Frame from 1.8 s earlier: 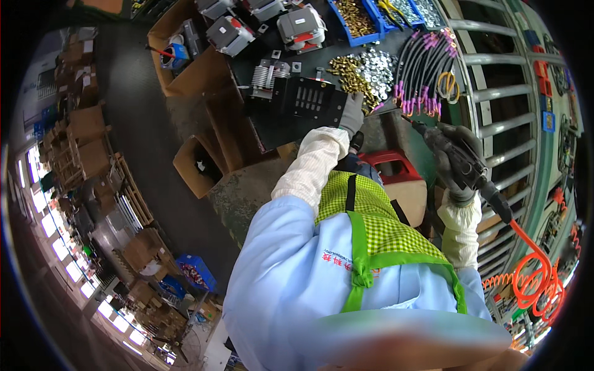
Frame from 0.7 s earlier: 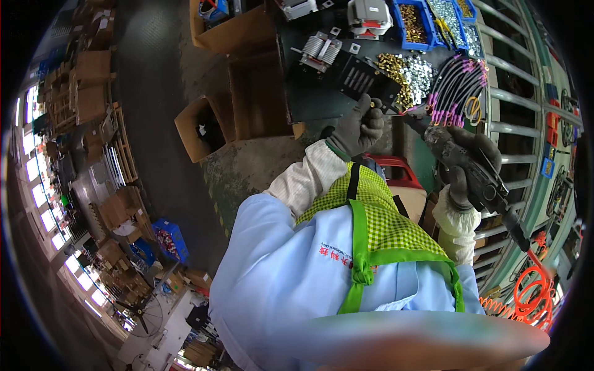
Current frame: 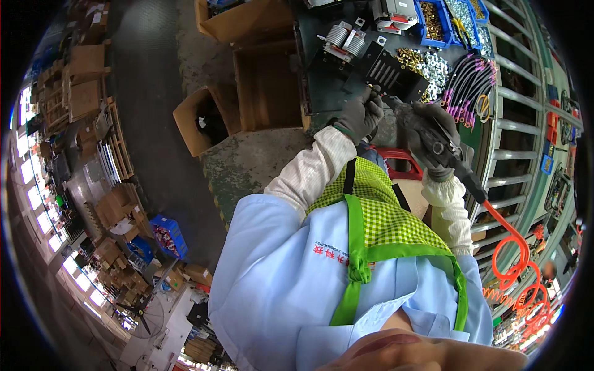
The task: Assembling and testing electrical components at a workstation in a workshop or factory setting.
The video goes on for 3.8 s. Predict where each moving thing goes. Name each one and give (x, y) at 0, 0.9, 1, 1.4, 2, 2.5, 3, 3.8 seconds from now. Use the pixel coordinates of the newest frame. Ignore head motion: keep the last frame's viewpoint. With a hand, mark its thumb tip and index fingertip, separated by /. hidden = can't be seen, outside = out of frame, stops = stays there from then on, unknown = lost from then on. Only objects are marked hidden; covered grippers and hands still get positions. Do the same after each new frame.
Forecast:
black pneumatic screwdriver with orange hose: (434, 141) (431, 120) (432, 115) (430, 113) (440, 121) (442, 111) (427, 134) (412, 126)
left hand: (366, 85)/(374, 88) (370, 52)/(359, 49) (373, 54)/(358, 53) (374, 56)/(371, 56) (374, 64)/(377, 70) (381, 96)/(369, 94) stops
right hand: (411, 133)/(428, 107) (405, 113)/(418, 90) (406, 111)/(419, 87) (407, 109)/(419, 84) (415, 112)/(428, 89) (415, 104)/(430, 80) (403, 129)/(415, 100) (393, 121)/(400, 98)

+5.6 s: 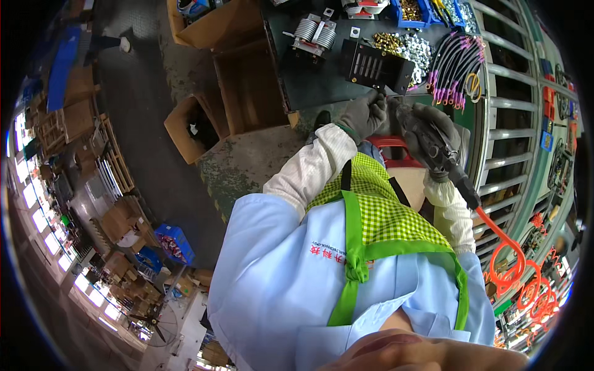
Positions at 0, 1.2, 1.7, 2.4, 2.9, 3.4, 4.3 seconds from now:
black pneumatic screwdriver with orange hose: (432, 147) (428, 129) (468, 138) (460, 91) (431, 72) (416, 63) (453, 56)
black slotted metal housing: (377, 68) (377, 68) (377, 68) (377, 68) (373, 66) (370, 65) (393, 69)
left hand: (370, 88)/(379, 92) (363, 97)/(367, 94) (363, 65)/(374, 71) (379, 74)/(387, 80) (362, 57)/(344, 37) (362, 54)/(345, 39) (379, 67)/(387, 49)
right hand: (408, 134)/(424, 109) (406, 120)/(416, 94) (448, 133)/(475, 96) (427, 78)/(447, 51) (396, 61)/(409, 38) (378, 54)/(386, 36) (418, 54)/(429, 30)

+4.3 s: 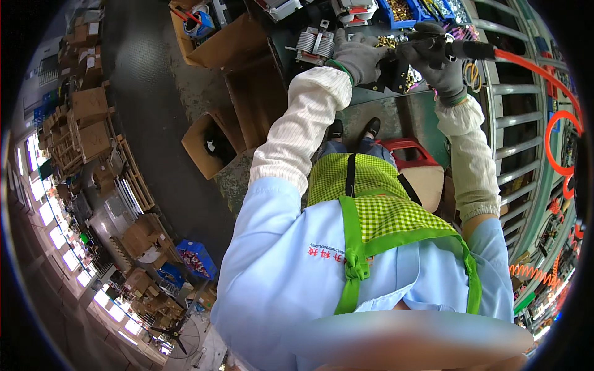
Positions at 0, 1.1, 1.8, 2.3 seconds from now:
black pneumatic screwdriver with orange hose: (441, 49) (470, 115) (475, 221) hidden
black slotted metal housing: (390, 70) (373, 75) stops
left hand: (377, 71)/(383, 53) (343, 50)/(345, 33) (311, 41)/(307, 31) (341, 54)/(334, 46)
right hand: (409, 53)/(416, 28) (455, 114)/(477, 94) (474, 211)/(476, 215) (462, 219)/(462, 213)

